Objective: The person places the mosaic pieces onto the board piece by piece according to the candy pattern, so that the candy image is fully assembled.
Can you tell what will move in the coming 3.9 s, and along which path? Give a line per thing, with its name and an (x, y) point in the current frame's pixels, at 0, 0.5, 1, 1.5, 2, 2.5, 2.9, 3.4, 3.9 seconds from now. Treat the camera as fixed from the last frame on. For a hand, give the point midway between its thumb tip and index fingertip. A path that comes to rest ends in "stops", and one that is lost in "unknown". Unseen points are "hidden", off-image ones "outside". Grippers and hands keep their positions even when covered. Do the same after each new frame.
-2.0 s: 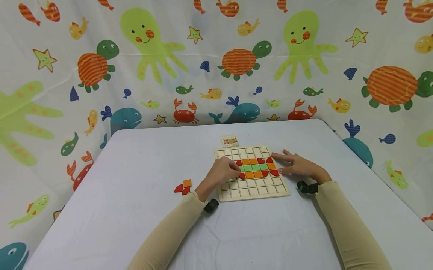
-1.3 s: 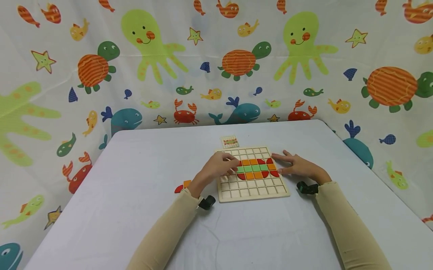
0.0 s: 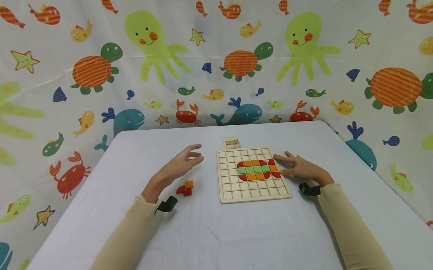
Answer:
red quarter-circle mosaic piece: (181, 190) (181, 190) (182, 188) (181, 187) (180, 183) (181, 178) (179, 169) (186, 157) (202, 145)
left hand: (199, 153) (185, 170) (177, 189) (177, 189) (176, 187) (177, 178) (176, 168) (180, 153) (195, 140)

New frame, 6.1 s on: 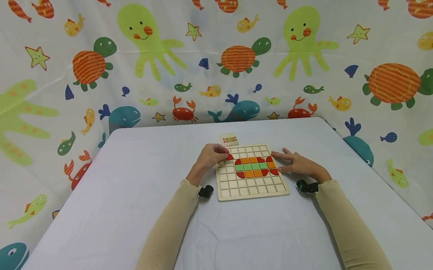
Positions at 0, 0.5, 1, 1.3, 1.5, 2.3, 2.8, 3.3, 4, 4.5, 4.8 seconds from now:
left hand: (224, 154) (225, 159) (226, 161) (227, 162) (226, 160) (222, 142) (201, 145) (193, 155) (183, 182) stops

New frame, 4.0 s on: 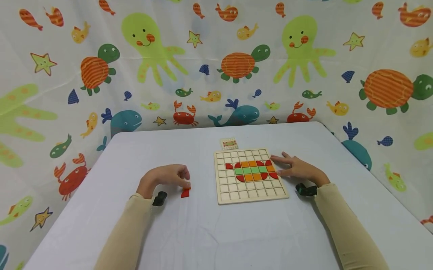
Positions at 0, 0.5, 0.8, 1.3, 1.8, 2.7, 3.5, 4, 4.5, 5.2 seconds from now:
orange square mosaic piece: (188, 184) (188, 184) (189, 183) (188, 179) (189, 173) (207, 152) (224, 152) (228, 156) (231, 161) (231, 170)
left hand: (184, 185) (183, 186) (184, 185) (182, 180) (185, 170) (202, 150) (217, 151) (222, 153) (226, 160) (225, 167)

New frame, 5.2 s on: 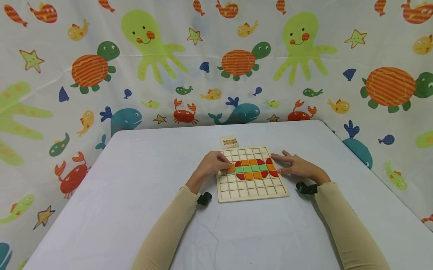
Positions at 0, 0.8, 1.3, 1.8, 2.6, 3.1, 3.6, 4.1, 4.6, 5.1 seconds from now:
red quarter-circle mosaic piece: (186, 191) (186, 191) (186, 191) (186, 191) (186, 191) (186, 191) (186, 191) (186, 191) (187, 189) (187, 182)
left hand: (226, 166) (226, 169) (226, 168) (226, 163) (222, 144) (207, 142) (191, 155) (189, 176) (183, 191) (183, 185)

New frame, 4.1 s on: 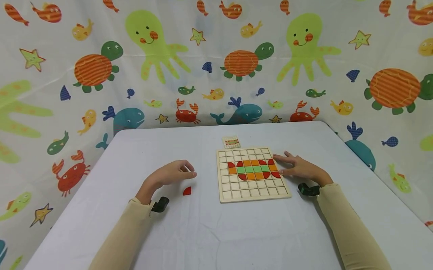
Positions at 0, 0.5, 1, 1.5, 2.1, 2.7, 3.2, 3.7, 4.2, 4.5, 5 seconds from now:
red quarter-circle mosaic piece: (187, 191) (189, 188) (189, 182) (194, 174) (200, 171) (203, 163) (207, 154) (217, 143) (226, 150) (229, 154) (233, 161)
left hand: (191, 176) (185, 191) (185, 185) (191, 175) (194, 169) (197, 161) (201, 151) (211, 142) (221, 147) (224, 152) (228, 160)

